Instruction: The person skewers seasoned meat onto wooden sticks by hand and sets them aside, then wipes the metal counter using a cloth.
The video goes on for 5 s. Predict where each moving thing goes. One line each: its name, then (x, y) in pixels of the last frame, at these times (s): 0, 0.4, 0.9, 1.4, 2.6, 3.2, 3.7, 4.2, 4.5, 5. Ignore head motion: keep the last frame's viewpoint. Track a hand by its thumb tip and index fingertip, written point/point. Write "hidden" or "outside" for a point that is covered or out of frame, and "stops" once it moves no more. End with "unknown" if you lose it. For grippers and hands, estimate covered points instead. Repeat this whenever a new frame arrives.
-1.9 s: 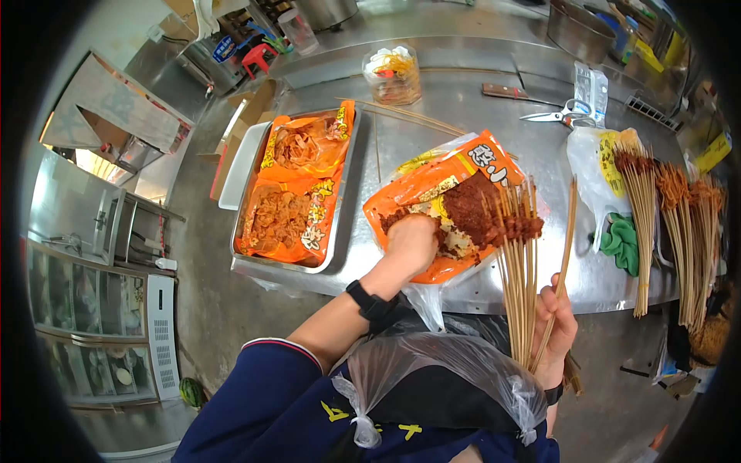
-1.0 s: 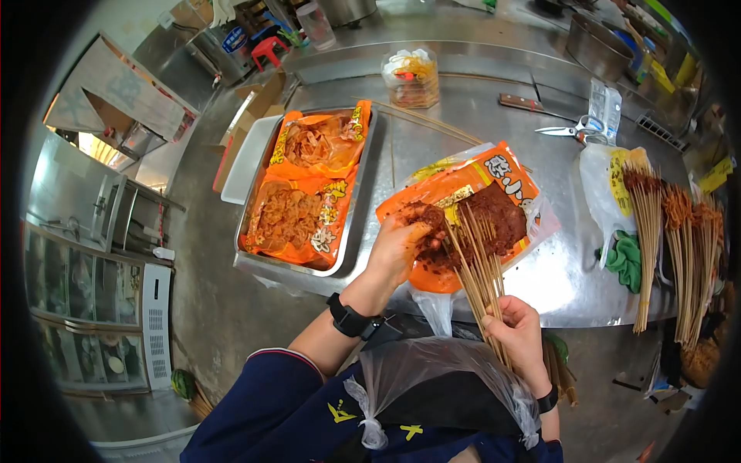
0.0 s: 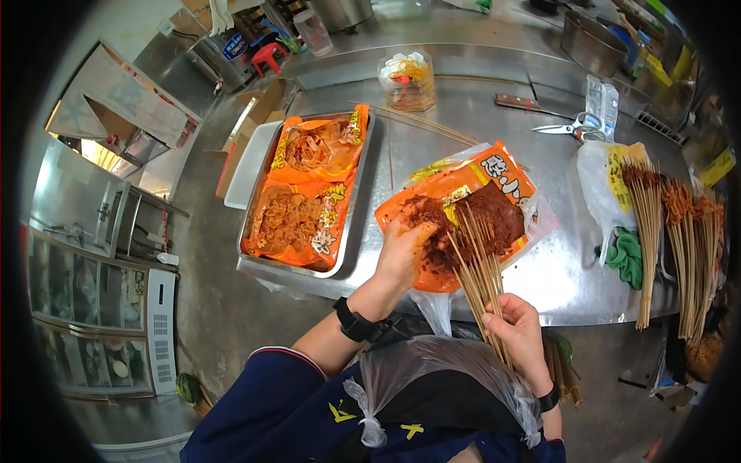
bunch of wooden skewers with meat: (480, 281) (483, 280) (484, 282) (533, 283) (549, 288) (544, 288) (539, 287) (544, 287) stops
piece of red seasoned meat: (430, 223) (447, 246) (457, 246) hidden hidden hidden hidden hidden hidden hidden
left hand: (434, 221)/(438, 198) (444, 245)/(455, 235) (451, 244)/(457, 239) (443, 246)/(441, 231) (484, 255)/(481, 245) (434, 242)/(434, 233) (446, 254)/(446, 245) (455, 258)/(467, 239) (445, 261)/(447, 247) (456, 259)/(459, 253)
right hand: (486, 313)/(488, 307) (485, 312)/(490, 306) (498, 310)/(496, 292) (577, 308)/(568, 287) (588, 321)/(581, 296) (582, 320)/(575, 293) (577, 320)/(570, 293) (581, 318)/(575, 293) stops

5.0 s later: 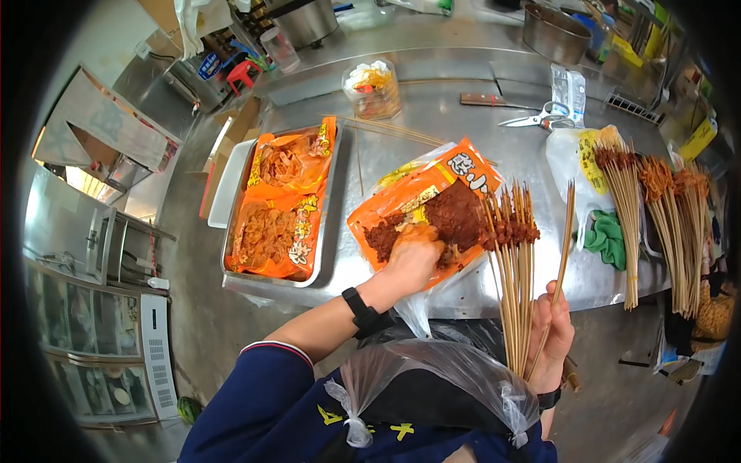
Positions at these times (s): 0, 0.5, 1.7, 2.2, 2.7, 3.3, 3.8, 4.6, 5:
bunch of wooden skewers with meat: (516, 278) (515, 277) (535, 277) (535, 280) (504, 277) (461, 279) (472, 289) stops
piece of red seasoned meat: hidden hidden hidden hidden (403, 217) (392, 224) (398, 232) stops
left hand: (428, 258)/(431, 252) (382, 223)/(394, 214) (432, 240)/(427, 234) (453, 242)/(461, 233) (408, 223)/(413, 214) (394, 225)/(399, 204) (397, 225)/(405, 206) (396, 222)/(400, 207) (395, 232)/(400, 211)
right hand: (558, 304)/(549, 281) (557, 302)/(548, 278) (576, 303)/(571, 282) (575, 302)/(570, 282) (553, 297)/(541, 277) (477, 296)/(470, 279) (474, 302)/(465, 284) (474, 302)/(470, 298) (477, 305)/(470, 305)

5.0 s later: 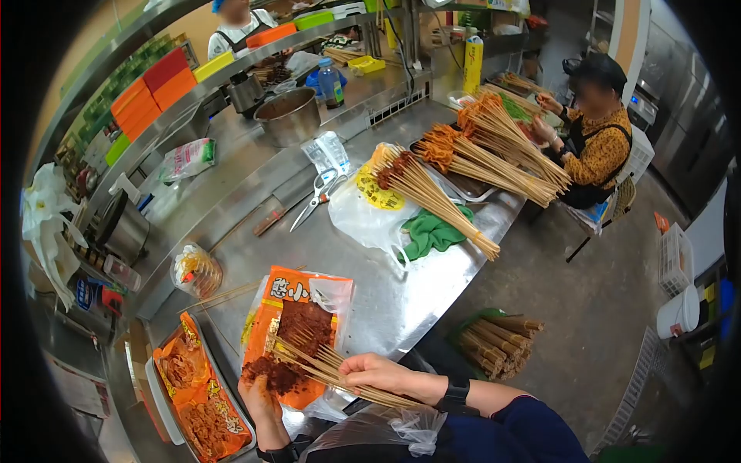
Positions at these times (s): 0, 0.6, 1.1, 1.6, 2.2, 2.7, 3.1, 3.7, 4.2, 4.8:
piece of red seasoned meat: (266, 373) (268, 371) (269, 370) (268, 370) (265, 368) (264, 365) (263, 366) (270, 365) (259, 361) (251, 362)
right hand: (344, 380)/(342, 382) (343, 381)/(346, 382) (342, 381)/(343, 382) (341, 383)/(337, 380) (341, 382)/(337, 378) (342, 379)/(338, 375) (339, 380)/(337, 375) (342, 373)/(337, 366) (337, 384)/(333, 381) (336, 385)/(333, 383)

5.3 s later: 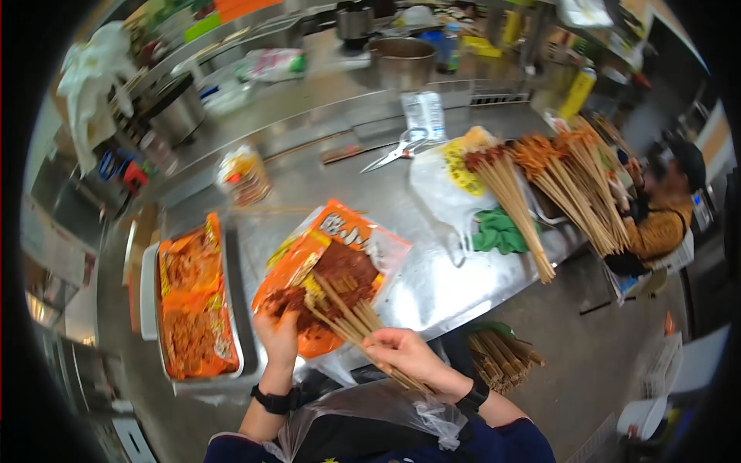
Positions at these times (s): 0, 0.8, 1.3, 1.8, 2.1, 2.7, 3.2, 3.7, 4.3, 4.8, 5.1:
bunch of wooden skewers with meat: (361, 330) (362, 331) (352, 333) (352, 333) (352, 333) (352, 332) (352, 332) (353, 331) (364, 330) (387, 318) (405, 304)
piece of red seasoned meat: (286, 301) (286, 294) (291, 300) (283, 296) (284, 298) (289, 300) (299, 314) (317, 314) hidden hidden hidden
left hand: (294, 303)/(294, 288) (290, 296)/(292, 283) (291, 301)/(289, 283) (277, 297)/(281, 280) (286, 303)/(282, 280) (295, 305)/(298, 291) (293, 304)/(295, 293) (311, 314)/(315, 309) (296, 298)/(298, 293) (297, 302)/(301, 294) (324, 309)/(323, 295)

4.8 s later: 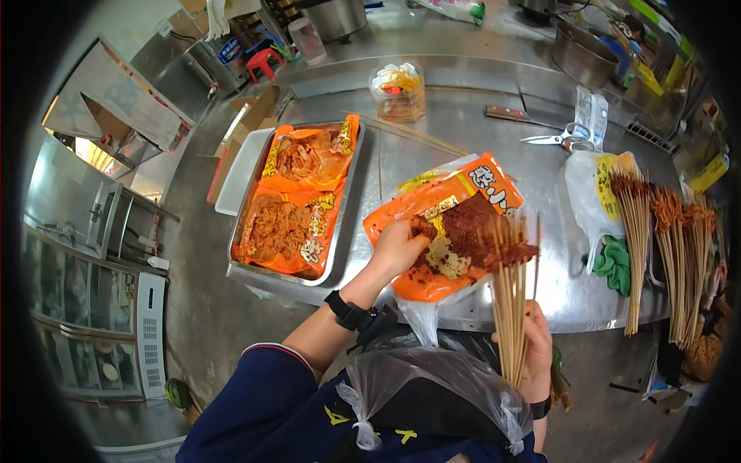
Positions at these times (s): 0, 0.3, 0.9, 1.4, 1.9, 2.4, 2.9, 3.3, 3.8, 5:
bunch of wooden skewers with meat: (509, 295) (530, 290) (533, 292) (479, 288) (476, 287) (476, 284) (476, 285) (478, 286) (479, 287) (530, 290)
piece of red seasoned meat: hidden hidden hidden (406, 232) (425, 230) (424, 217) (430, 222) (444, 244) (453, 251) hidden
left hand: (422, 238)/(429, 232) (444, 257)/(449, 243) (465, 268)/(463, 260) (408, 232)/(419, 222) (422, 225)/(430, 211) (421, 210)/(431, 197) (431, 221)/(436, 205) (442, 243)/(450, 239) (446, 250)/(453, 241) (448, 264)/(444, 257)
right hand: (523, 315)/(519, 305) (540, 312)/(532, 290) (546, 312)/(536, 292) (495, 311)/(496, 304) (483, 317)/(482, 306) (479, 321)/(478, 311) (482, 318)/(481, 309) (484, 317)/(483, 308) (492, 323)/(492, 308) (564, 325)/(557, 312)

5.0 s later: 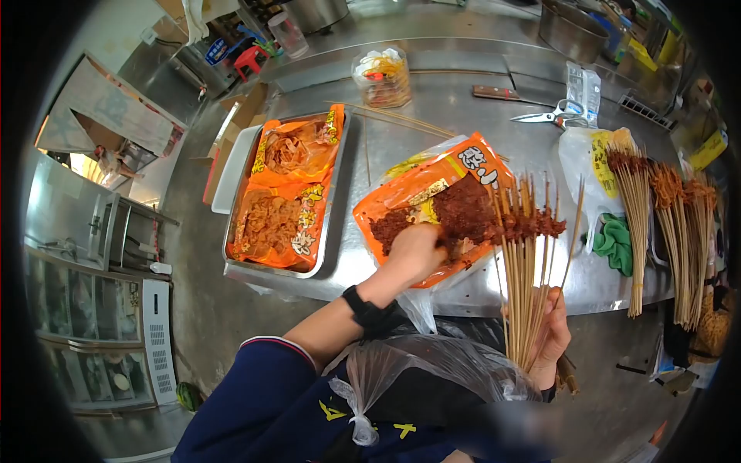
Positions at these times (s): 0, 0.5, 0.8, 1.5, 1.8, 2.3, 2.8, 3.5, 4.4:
bunch of wooden skewers with meat: (524, 273) (462, 269) (461, 270) (463, 271) (463, 272) stops
piece of red seasoned meat: hidden (389, 219) (399, 210) (407, 199) (415, 202) (413, 205) (421, 220) (435, 227) hidden
left hand: (440, 248)/(435, 242) (384, 217)/(392, 195) (396, 202)/(405, 189) (408, 204)/(415, 185) (412, 207)/(419, 185) (408, 204)/(415, 185) (420, 215)/(427, 202) (429, 229)/(437, 220) (416, 229)/(421, 220)
right hand: (562, 309)/(554, 295) (474, 306)/(475, 283) (469, 315)/(470, 293) (469, 311)/(474, 303) (469, 311)/(475, 302) (471, 311)/(477, 301) (472, 308)/(480, 300) (474, 310)/(480, 300) (484, 310)/(483, 297)

